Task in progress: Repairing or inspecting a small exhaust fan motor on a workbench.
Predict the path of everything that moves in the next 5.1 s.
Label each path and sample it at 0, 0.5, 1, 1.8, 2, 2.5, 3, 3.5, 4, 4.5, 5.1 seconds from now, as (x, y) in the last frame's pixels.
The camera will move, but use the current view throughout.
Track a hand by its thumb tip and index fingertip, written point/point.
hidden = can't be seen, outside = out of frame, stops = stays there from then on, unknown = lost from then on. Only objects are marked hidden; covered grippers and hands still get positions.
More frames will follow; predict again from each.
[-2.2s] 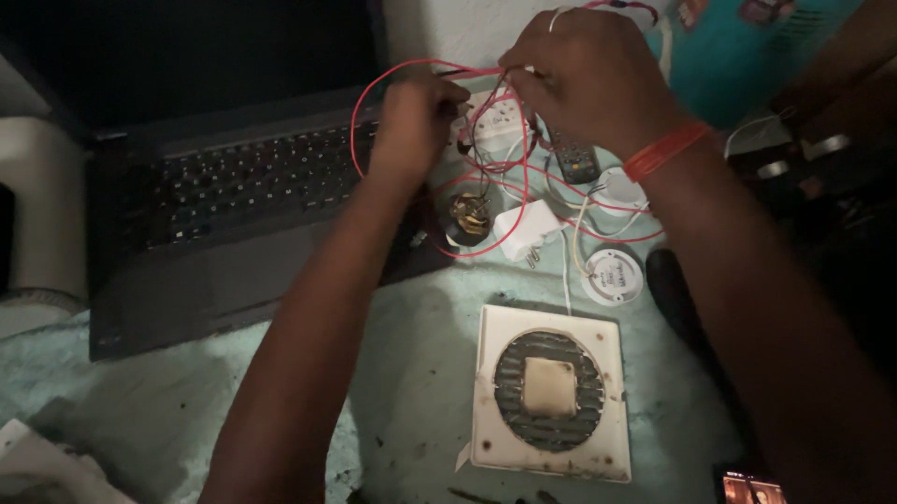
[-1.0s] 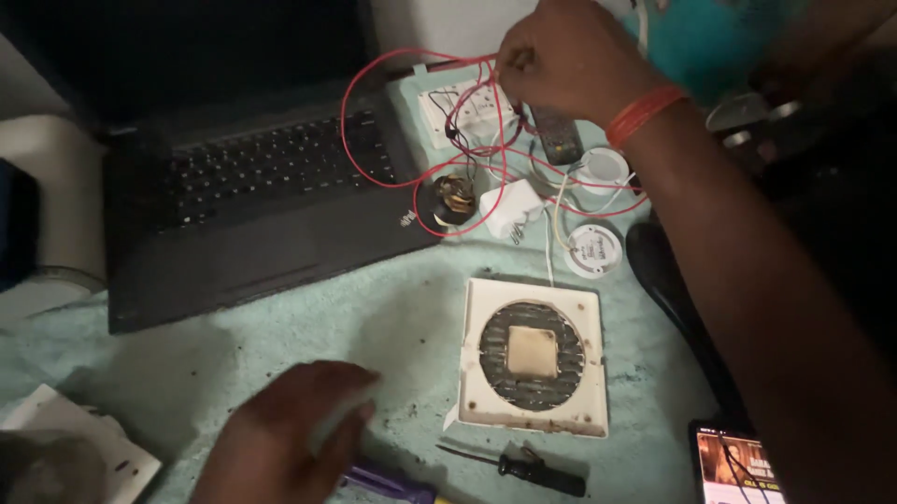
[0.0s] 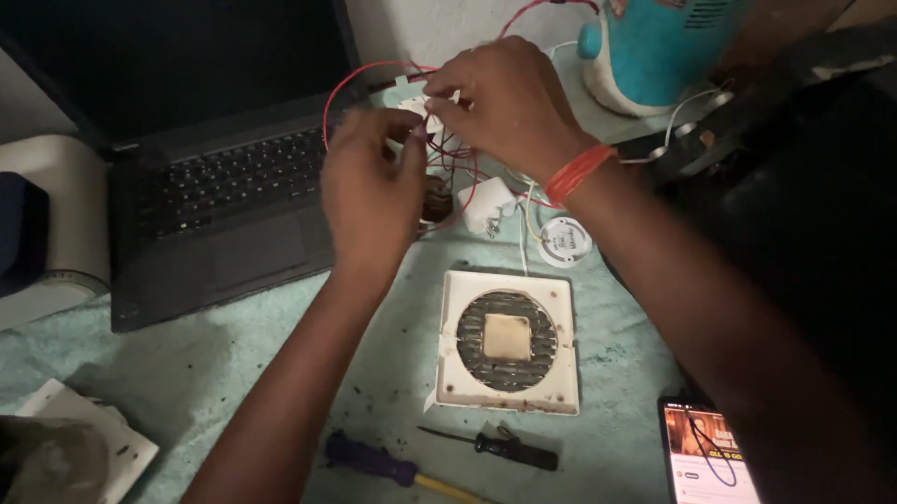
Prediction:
small round black fan motor with black leads: (435, 202) (435, 202) (444, 228) (425, 227) (422, 216) (391, 183) (384, 167) (387, 159) (382, 166) (400, 170) (400, 170)
looped red wire: (399, 77) (426, 143) stops
left hand: (417, 136)/(409, 125) (439, 189)/(421, 146) (404, 138)/(401, 151) (394, 138)/(385, 149) (387, 125)/(381, 135) (322, 51)/(323, 58) (303, 98)/(312, 110) (339, 123)/(343, 139) (356, 131)/(355, 147) (373, 147)/(369, 155) (373, 152)/(366, 150)
right hand: (435, 105)/(434, 90) (401, 157)/(403, 136) (464, 173)/(458, 162) (415, 250)/(430, 216) (409, 244)/(422, 200) (407, 216)/(375, 164) (404, 190)/(403, 173) (400, 156)/(409, 161) (406, 167)/(409, 165) (391, 110)/(390, 101) (389, 77)/(385, 70)

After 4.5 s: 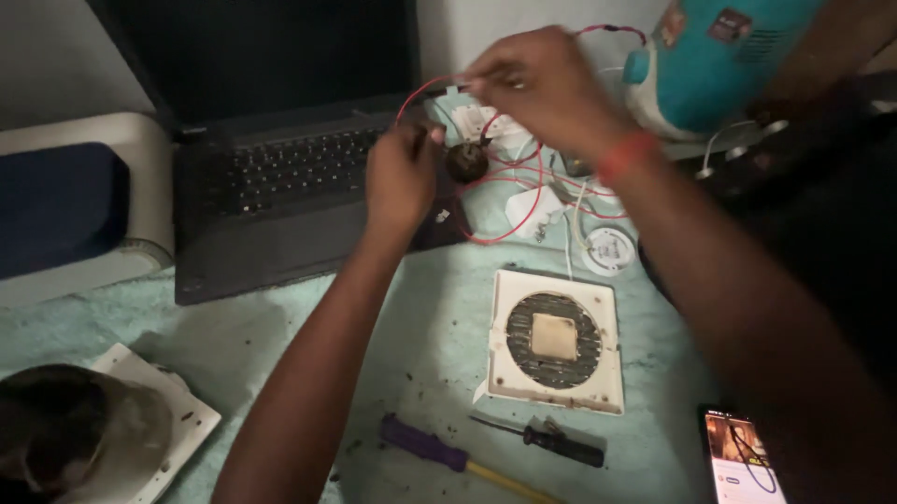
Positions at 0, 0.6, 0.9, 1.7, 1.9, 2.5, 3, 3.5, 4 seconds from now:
left hand: (439, 129)/(431, 137) (437, 134)/(428, 133) (435, 123)/(435, 99) (417, 117)/(417, 88) (411, 108)/(418, 93) (407, 109)/(410, 103) (403, 109)/(410, 101) (409, 108)/(411, 100) (411, 109)/(406, 91)
right hand: (470, 93)/(467, 85) (458, 64)/(454, 57) (476, 63)/(451, 57) (491, 71)/(483, 76) (492, 71)/(486, 75) (496, 77)/(490, 79) (496, 79)/(489, 85) (493, 83)/(492, 93) (453, 100)/(448, 87)

